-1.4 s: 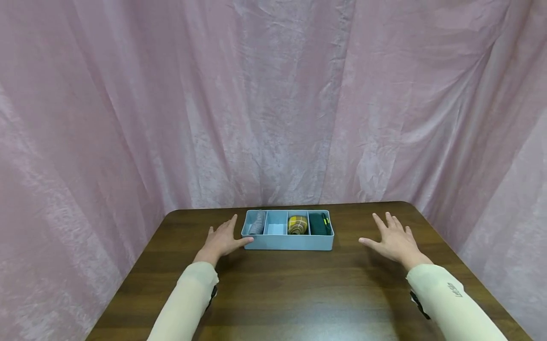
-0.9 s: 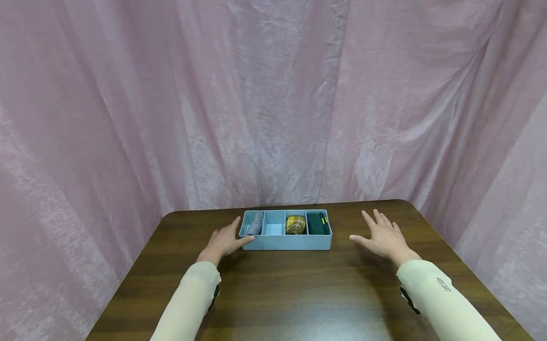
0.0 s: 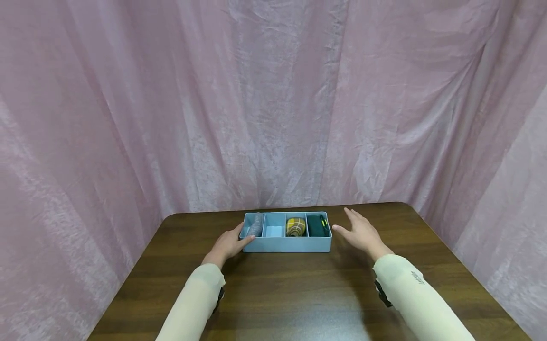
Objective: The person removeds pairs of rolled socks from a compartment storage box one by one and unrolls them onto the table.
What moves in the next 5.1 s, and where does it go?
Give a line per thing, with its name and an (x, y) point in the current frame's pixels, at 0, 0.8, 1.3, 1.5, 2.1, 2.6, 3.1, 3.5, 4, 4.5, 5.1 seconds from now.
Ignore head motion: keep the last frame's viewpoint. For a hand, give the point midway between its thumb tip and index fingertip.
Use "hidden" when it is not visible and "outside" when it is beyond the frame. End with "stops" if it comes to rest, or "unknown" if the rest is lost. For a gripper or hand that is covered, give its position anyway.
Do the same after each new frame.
dark green sock with yellow marks: (317, 225) (317, 225) (317, 225) (317, 225) (315, 223) (314, 223) (315, 223) (314, 223) (316, 219) (314, 214) (300, 213)
right hand: (337, 216) (323, 217) (318, 214) (317, 216) (315, 218) (314, 221) (313, 233) (314, 229) (318, 219) (314, 214) (301, 216)

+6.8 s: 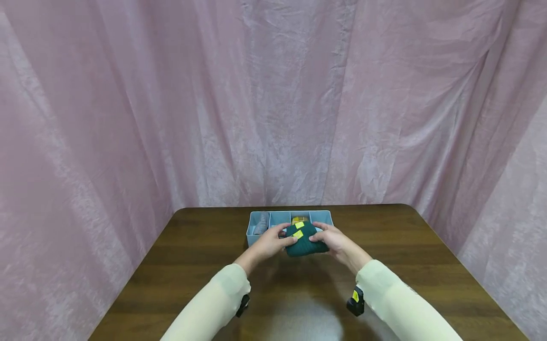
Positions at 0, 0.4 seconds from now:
left hand: (292, 230) (294, 243)

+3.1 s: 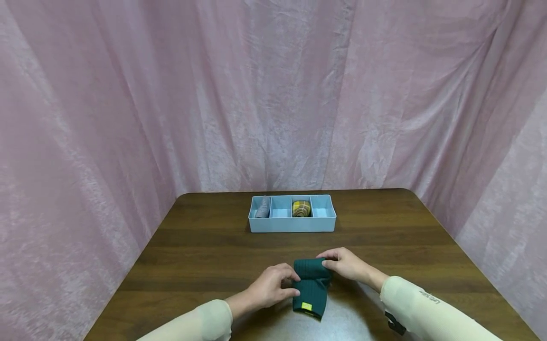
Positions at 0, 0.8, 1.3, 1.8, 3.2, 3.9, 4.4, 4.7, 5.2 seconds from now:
left hand: (297, 286) (299, 294) (299, 294) (298, 296) stops
right hand: (316, 260) (316, 256) (312, 264) (313, 256) (312, 249) (311, 241) (311, 241) (307, 246) (305, 249)

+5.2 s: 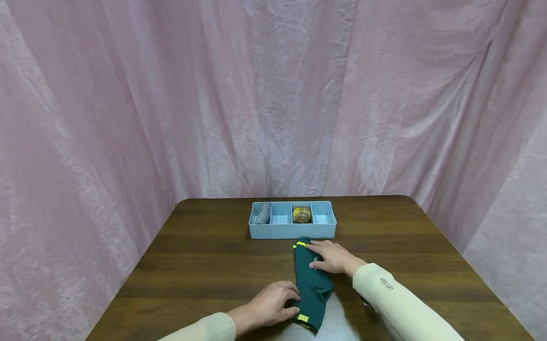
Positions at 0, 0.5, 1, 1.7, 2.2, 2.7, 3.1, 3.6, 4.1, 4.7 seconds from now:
dark green sock with yellow marks: (312, 286) (314, 285) (312, 281) (307, 282) (309, 280) (309, 279) (310, 277) stops
left hand: (298, 306) (297, 306) (286, 297) (275, 281) (282, 290) (280, 280) (278, 271) (278, 261) (284, 254) (286, 263)
right hand: (305, 255) (313, 256) (326, 256) (333, 265) (328, 268) (333, 275) (335, 282) (334, 286) (333, 270) (331, 284)

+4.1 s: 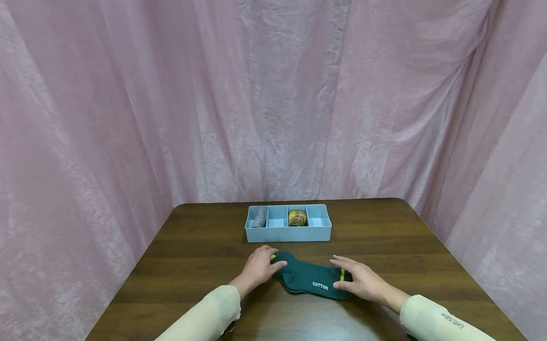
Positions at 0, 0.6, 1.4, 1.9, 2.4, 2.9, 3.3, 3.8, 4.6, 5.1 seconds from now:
dark green sock with yellow marks: (307, 277) (306, 275) (305, 278) (303, 280) (304, 282) (303, 284) (304, 285) (304, 286) (304, 285) (294, 284)
left hand: (280, 256) (283, 265) (284, 259) (290, 270) (293, 268) (296, 267) (286, 262) (282, 266) (281, 266) (270, 266)
right hand: (329, 272) (326, 285) (322, 286) (316, 295) (309, 301) (302, 306) (319, 271) (315, 267) (313, 268) (310, 268)

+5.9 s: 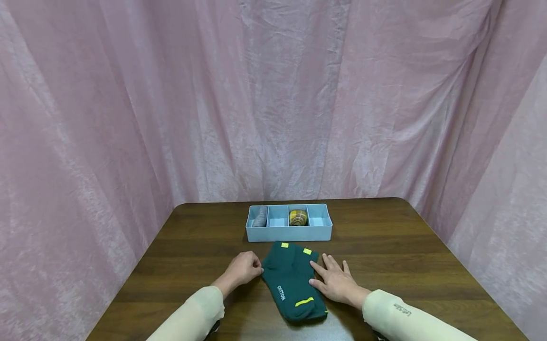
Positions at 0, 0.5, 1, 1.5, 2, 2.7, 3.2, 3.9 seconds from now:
dark green sock with yellow marks: (285, 281) (280, 281) (280, 282) (277, 285) (276, 285) (274, 285) stops
dark green sock with yellow marks: (309, 274) (307, 285) stops
left hand: (259, 270) (267, 266) (274, 281) (273, 282) unknown

